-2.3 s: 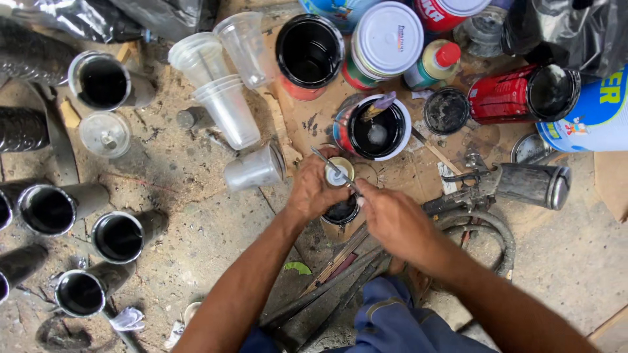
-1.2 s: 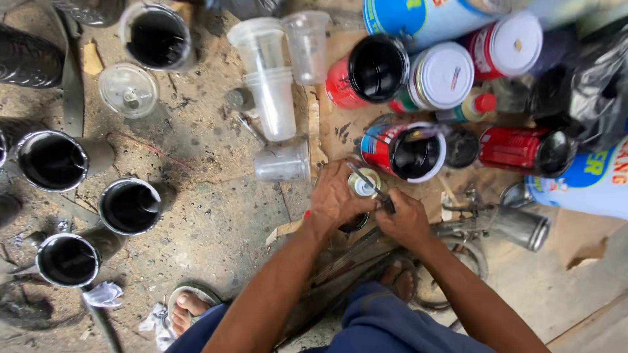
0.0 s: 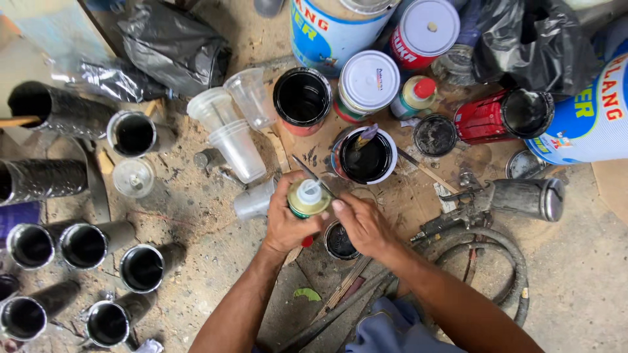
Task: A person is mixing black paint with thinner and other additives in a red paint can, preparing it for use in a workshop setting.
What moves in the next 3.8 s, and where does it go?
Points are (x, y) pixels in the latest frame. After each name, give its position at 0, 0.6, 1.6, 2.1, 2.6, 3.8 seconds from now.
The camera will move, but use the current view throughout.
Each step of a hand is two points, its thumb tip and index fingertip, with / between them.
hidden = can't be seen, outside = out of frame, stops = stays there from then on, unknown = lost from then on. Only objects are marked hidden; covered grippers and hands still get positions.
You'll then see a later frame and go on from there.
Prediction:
black-handled screwdriver: (326, 188) (348, 200) (384, 222) hidden hidden (405, 229)
small translucent plastic plug: (309, 190) (315, 192) (320, 196) (318, 199) (334, 199) (348, 236)
left hand: (322, 213)/(306, 180) (336, 210)/(317, 180) (331, 215)/(327, 189) (331, 215)/(324, 192) (331, 214)/(326, 192) (310, 254)/(301, 231)
right hand: (338, 202)/(330, 219) (357, 210)/(357, 219) (374, 233)/(380, 207) (322, 204)/(325, 210) (323, 207)/(331, 205) (370, 196)/(372, 191)

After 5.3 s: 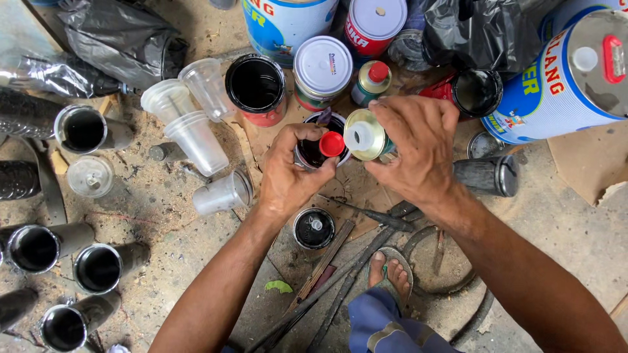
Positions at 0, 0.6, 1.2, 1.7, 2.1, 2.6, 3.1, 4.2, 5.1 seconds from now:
small green can with gold top: (371, 137) (364, 129) (363, 129) (363, 132) (364, 133) (360, 132) (362, 131) (360, 131) (357, 129)
left hand: (336, 158)/(317, 137) (332, 160)/(312, 137) (325, 160)/(309, 137) (316, 156)/(325, 140) (328, 158)/(326, 131) (327, 157)/(322, 131) (318, 159)/(324, 139) stops
right hand: (363, 148)/(370, 107) (364, 136)/(353, 105) (367, 142)/(352, 107) (370, 145)/(356, 103) (375, 149)/(356, 106) (373, 142)/(349, 107) (372, 148)/(352, 109) (374, 150)/(353, 107) (371, 144)/(347, 103)

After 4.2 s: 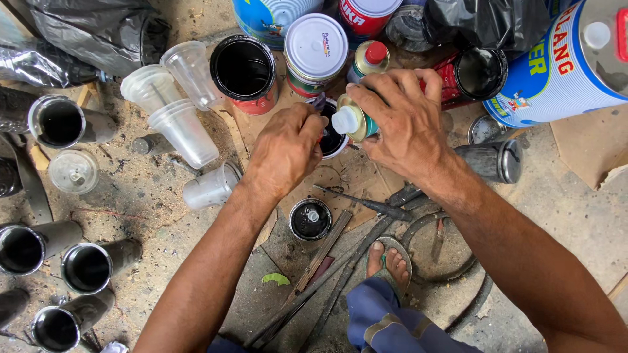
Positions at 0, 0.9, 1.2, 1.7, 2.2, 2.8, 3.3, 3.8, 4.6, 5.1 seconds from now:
small green can with gold top: (357, 118) (354, 116) (360, 115) (361, 125) (327, 135) (303, 51) (337, 22) (341, 20) (317, 32) (317, 32)
red screw cap: hidden (318, 128) (322, 130) (323, 117) (304, 134) (276, 48) (312, 24) (334, 9) (322, 9) (322, 9)
paint-stained stirring brush: (319, 102) (319, 102) (319, 102) (319, 102) (319, 102) (319, 102) (319, 102) (319, 102) (323, 111) (326, 115)
left hand: (312, 146)/(319, 127) (314, 144)/(317, 118) (313, 142)/(325, 117) (326, 131)/(324, 110) (301, 152)/(313, 125) (290, 52)/(270, 50) (313, 8)/(323, 8) outside (227, 286)/(232, 259) (212, 284)/(211, 279)
right hand: (372, 138)/(349, 92) (369, 131)/(343, 88) (364, 140)/(354, 85) (364, 149)/(358, 92) (324, 161)/(320, 94) (280, 84)/outside (320, 50)/outside (312, 45)/outside (335, 105)/(331, 105) (337, 129)/(344, 124)

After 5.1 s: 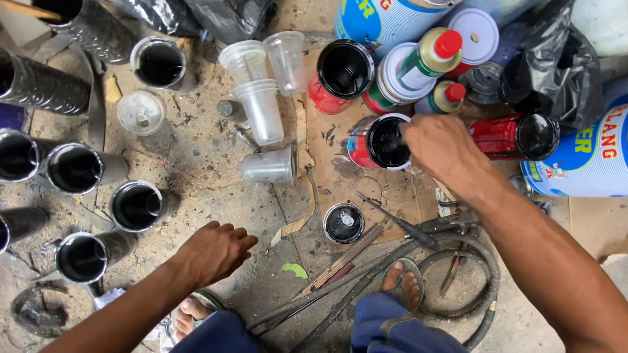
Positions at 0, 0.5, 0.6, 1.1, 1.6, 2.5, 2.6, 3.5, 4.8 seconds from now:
paint-stained stirring brush: (403, 132) (389, 135) (400, 131) (386, 134) (391, 149) (393, 133) (397, 147) (398, 142) (389, 129)
left hand: (247, 256)/(244, 251) (240, 253)/(235, 248) (238, 250)/(233, 246) (234, 249)/(229, 245) (231, 248)/(227, 243) (227, 248)/(221, 244) (226, 248)/(222, 243) (226, 246)/(225, 239) (218, 247)/(221, 238)
right hand: (410, 147)/(416, 145) (405, 136)/(401, 140) (414, 136)/(412, 136) (399, 135)/(400, 140) (403, 150)/(403, 150) (405, 139)/(406, 138) (409, 143)/(411, 145) (408, 134)/(411, 152) (397, 127)/(394, 136)

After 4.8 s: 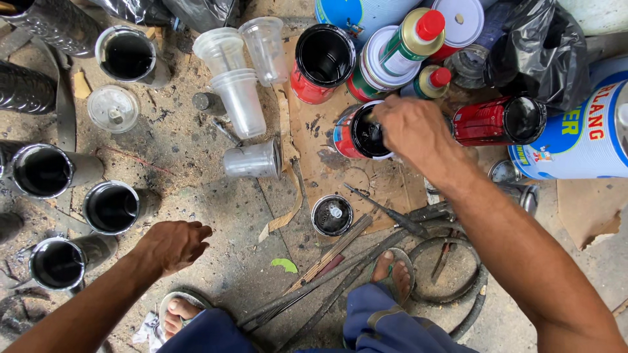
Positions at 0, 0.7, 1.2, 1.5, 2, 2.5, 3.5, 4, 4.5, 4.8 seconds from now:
paint-stained stirring brush: (371, 118) (382, 140) (384, 128) (381, 130) (375, 117) (368, 134) (373, 116) (364, 123) (372, 138) (370, 132)
left hand: (202, 246)/(206, 236) (202, 243)/(203, 236) (198, 243)/(198, 235) (198, 243)/(200, 234) (193, 244)/(194, 237) (195, 244)/(196, 237) (195, 243)/(193, 238) stops
right hand: (380, 115)/(377, 124) (394, 135)/(394, 140) (394, 120)/(397, 130) (389, 129)/(394, 135) (382, 115)/(386, 126) (378, 122)/(380, 139) (389, 128)/(388, 124) (376, 119)/(376, 131) (381, 136)/(381, 143) (379, 128)/(380, 137)

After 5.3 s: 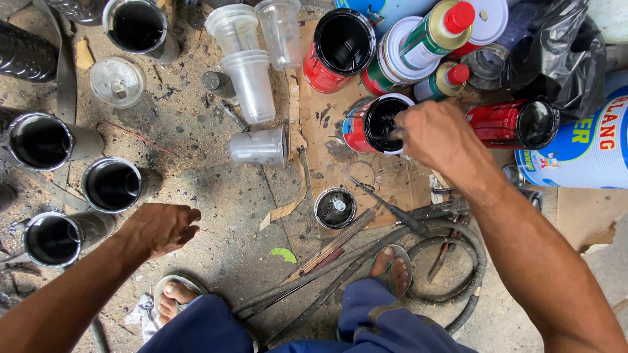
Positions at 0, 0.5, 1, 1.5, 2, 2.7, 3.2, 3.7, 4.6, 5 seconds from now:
paint-stained stirring brush: (395, 134) (396, 127) (397, 116) (392, 113) (382, 127) (388, 111) (391, 134) (402, 120) (394, 132) (387, 114)
right hand: (406, 129)/(406, 137) (411, 128)/(408, 126) (412, 122)/(416, 128) (406, 115)/(403, 121) (395, 114)/(393, 138) (401, 114)/(400, 127) (404, 126)/(403, 136) (408, 110)/(404, 123) (408, 130)/(405, 132) (398, 114)/(393, 123)

